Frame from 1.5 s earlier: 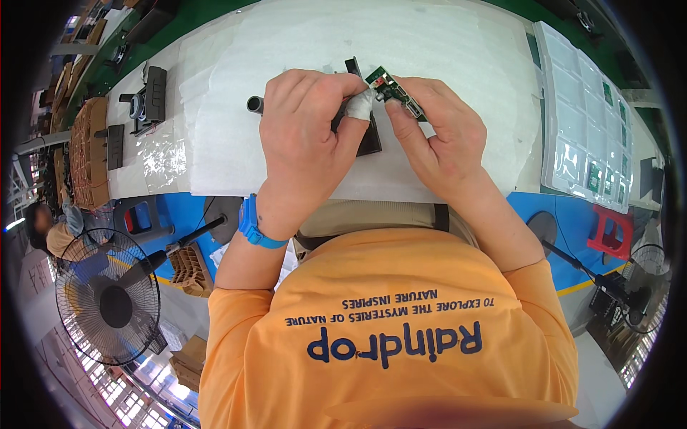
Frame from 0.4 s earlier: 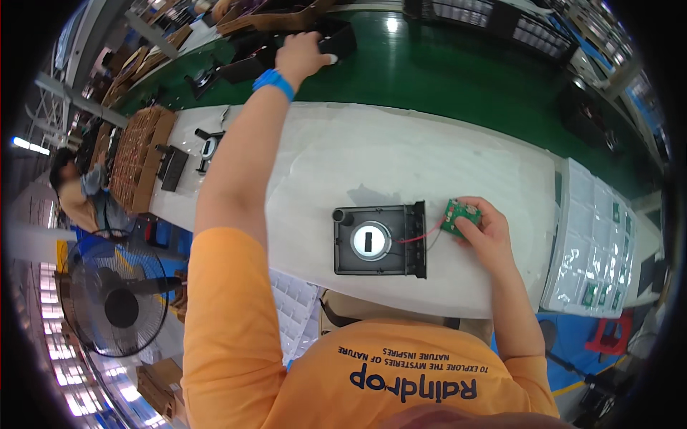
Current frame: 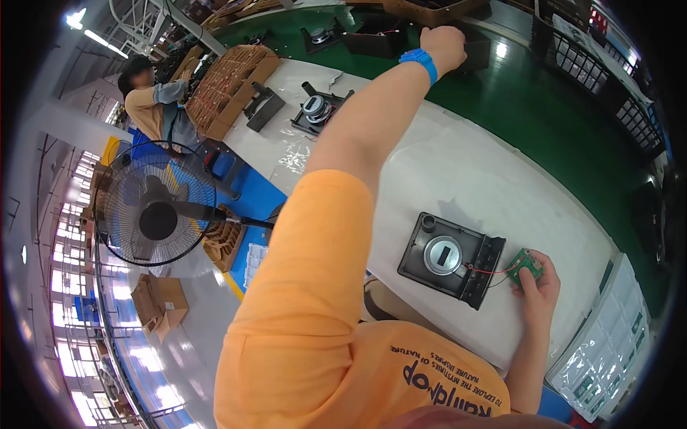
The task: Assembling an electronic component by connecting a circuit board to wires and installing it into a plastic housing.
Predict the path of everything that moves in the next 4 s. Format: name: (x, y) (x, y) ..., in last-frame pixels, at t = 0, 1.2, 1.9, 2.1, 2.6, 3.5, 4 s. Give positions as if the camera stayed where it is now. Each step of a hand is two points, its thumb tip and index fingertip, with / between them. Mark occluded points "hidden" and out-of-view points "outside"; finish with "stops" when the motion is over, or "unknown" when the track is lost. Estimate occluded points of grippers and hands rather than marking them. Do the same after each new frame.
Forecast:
black housing with purple battery and wires: (462, 50) (471, 167) (465, 162) (471, 172) (471, 170) (467, 171) (465, 172)
left hand: (460, 55)/(457, 47) (473, 216)/(494, 205) (485, 214)/(499, 216) (487, 188)/(498, 181) (467, 154)/(481, 144) (481, 177)/(493, 165) (460, 194)/(469, 181)

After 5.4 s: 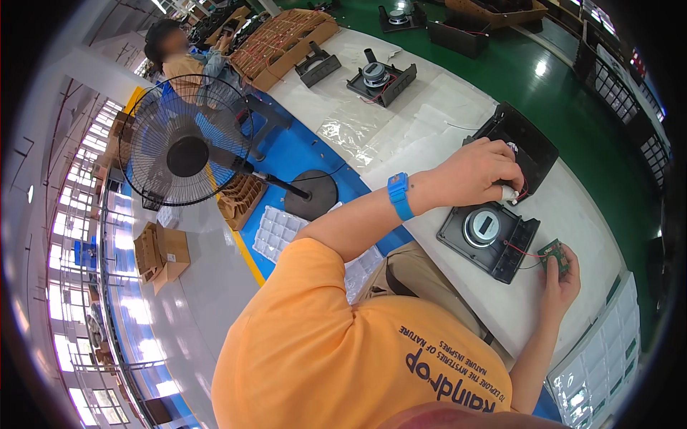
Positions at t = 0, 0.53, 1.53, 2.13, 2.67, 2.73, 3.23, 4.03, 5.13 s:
green circuit board: (554, 257) (554, 257) (576, 247) (574, 265) (600, 273) (599, 268) (583, 260) (568, 256) (561, 240)
black pedestal fan: (187, 152) (187, 152) (187, 152) (159, 147) (190, 158) (186, 157) (185, 177) (204, 193) (213, 201)
left hand: (500, 192)/(513, 190) (494, 194)/(514, 198) (234, 184)/(232, 180) (222, 166)/(213, 159) (234, 176)/(243, 167) (231, 173)/(241, 165) (242, 167)/(252, 174) (264, 185)/(249, 184) (387, 191)/(380, 168)
right hand: (552, 257)/(559, 245) (554, 258)/(561, 245) (581, 244)/(583, 235) (576, 262)/(578, 253) (594, 277)/(600, 259) (592, 276)/(598, 258) (585, 262)/(585, 251) (571, 255)/(575, 244) (560, 239)/(562, 224)

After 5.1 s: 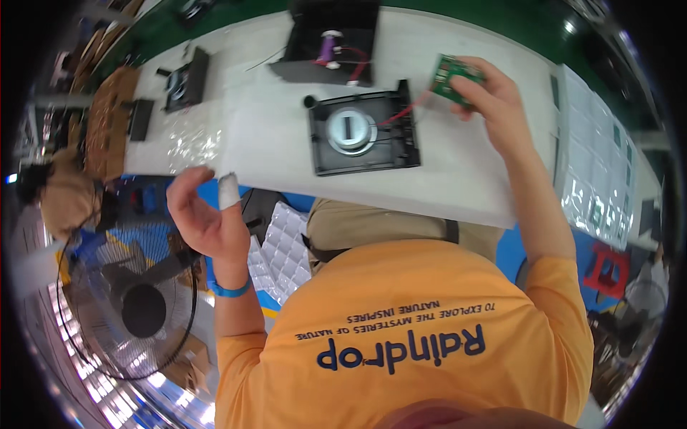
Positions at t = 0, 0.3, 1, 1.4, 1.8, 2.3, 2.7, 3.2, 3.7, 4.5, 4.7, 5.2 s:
green circuit board: (457, 80) (457, 85) (466, 89) (468, 85) (469, 83) (474, 76) (483, 63) (499, 74) (491, 75) (497, 89) (496, 90) (503, 103)
black panel with speaker: (361, 131) (361, 131) (362, 133) (382, 153) (383, 156) (434, 167) (465, 161) (507, 174) stops
black housing with purple battery and wires: (330, 43) (330, 43) (330, 43) (330, 43) (330, 43) (330, 43) (330, 43) (330, 43) (363, 54) (373, 121) stops
left hand: (230, 179)/(201, 170) (322, 112)/(326, 92) (317, 121)/(322, 91) (343, 188)/(335, 163) (333, 150)/(334, 129) (391, 192)/(390, 167) (456, 228)/(459, 204) (384, 41)/(384, 17) (359, 68)/(347, 61) (270, 115)/(300, 94) (290, 71)/(297, 43) (381, 172)/(408, 151)
right hand: (455, 80)/(448, 65) (460, 87)/(450, 71) (470, 85)/(454, 71) (474, 82)/(457, 69) (476, 80)/(461, 68) (478, 75)/(468, 60) (490, 66)/(481, 51) (505, 76)/(497, 65) (499, 78)/(488, 62) (504, 88)/(493, 65) (501, 89)/(488, 64) (506, 101)/(501, 80)

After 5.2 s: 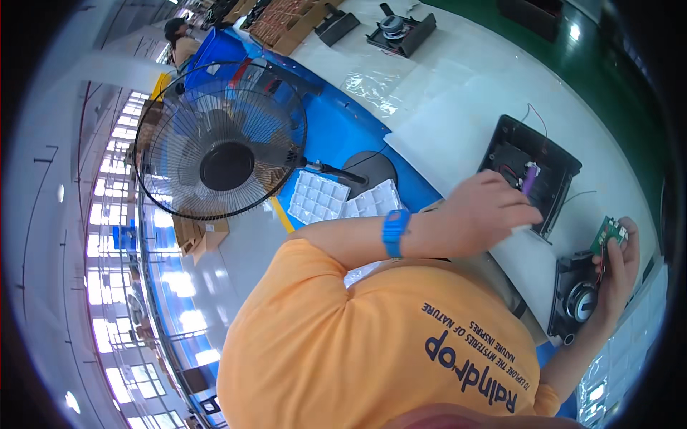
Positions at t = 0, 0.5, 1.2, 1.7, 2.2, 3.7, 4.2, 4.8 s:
green circuit board: (610, 237) (611, 228) (600, 236) (593, 226) (589, 228) (574, 218) (573, 226) (570, 228)
left hand: (508, 219)/(538, 218) (523, 223)/(548, 213) (569, 220)/(582, 181) (567, 210)/(576, 173) (565, 211)/(576, 175) (553, 190)/(565, 154) (550, 199)/(566, 159) (557, 209)/(571, 170)
right hand: (612, 237)/(619, 218) (615, 232)/(617, 209) (597, 256)/(607, 250) (590, 232)/(600, 234) (585, 239)/(597, 236) (566, 232)/(578, 224) (564, 236)/(577, 231) (566, 239)/(578, 233)

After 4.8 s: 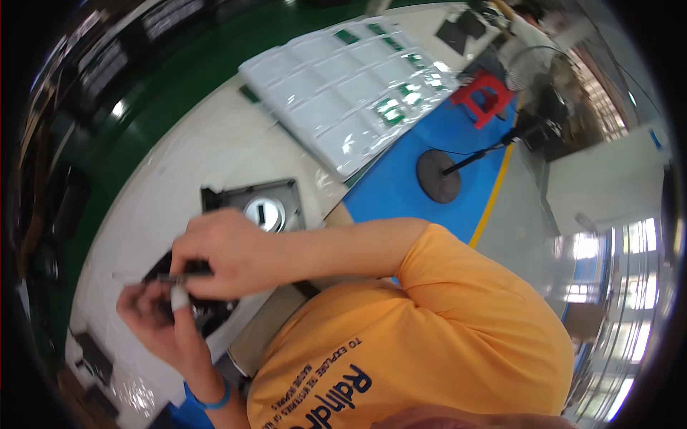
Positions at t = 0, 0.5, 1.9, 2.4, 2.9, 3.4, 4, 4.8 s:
green circuit board: (185, 278) (198, 241) (207, 236) (204, 238) (196, 247) (186, 271) (192, 252) (195, 252)
left hand: (176, 288)/(141, 275) (192, 279)/(149, 260) (181, 273)/(175, 254) (183, 275)/(176, 257) (185, 272)/(181, 262) (187, 271)/(181, 264) (179, 271)/(176, 261) (182, 275)/(175, 266)
right hand: (197, 278)/(189, 265) (196, 246)/(202, 242) (205, 239)/(207, 236) (203, 241)/(207, 237) (195, 247)/(197, 241) (191, 276)/(182, 271) (196, 260)/(191, 248) (199, 259)/(194, 250)

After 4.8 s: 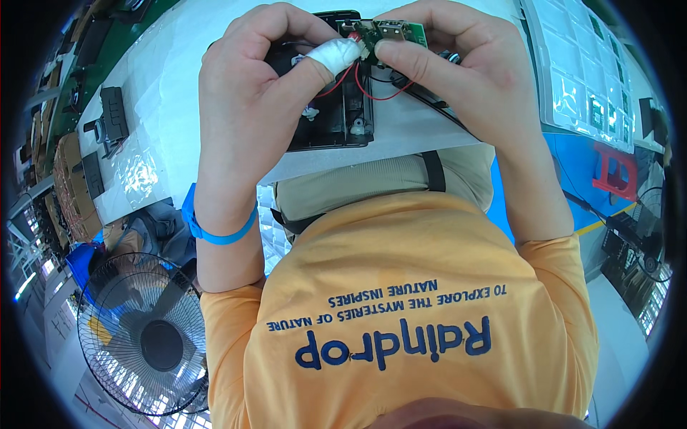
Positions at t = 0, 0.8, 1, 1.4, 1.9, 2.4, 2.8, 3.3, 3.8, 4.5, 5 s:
green circuit board: (384, 40) (349, 14) (342, 2) (331, 3) outside outside (334, 3) (331, 44) (330, 48) (329, 45) (340, 49)
black panel with speaker: (442, 80) (442, 80) (442, 80) (442, 80) (442, 80) (466, 70) (475, 66) (480, 78) stops
left hand: (334, 54)/(327, 38) (311, 33)/(311, 3) (298, 23)/(303, 3) (302, 25)/(305, 15) (298, 37)/outside (294, 19)/outside (294, 27)/outside (322, 64)/(310, 30) (328, 83)/(310, 43) (327, 80)/(310, 42) (332, 78)/(325, 46)
right hand: (386, 49)/(381, 37) (526, 42)/(516, 11) (483, 23)/(481, 18) (503, 24)/(499, 18) (505, 12)/outside (503, 134)/(507, 60) (524, 124)/(520, 91) (420, 41)/(426, 25) (378, 53)/(383, 41) (388, 44)/(389, 8) (386, 53)/(377, 30)

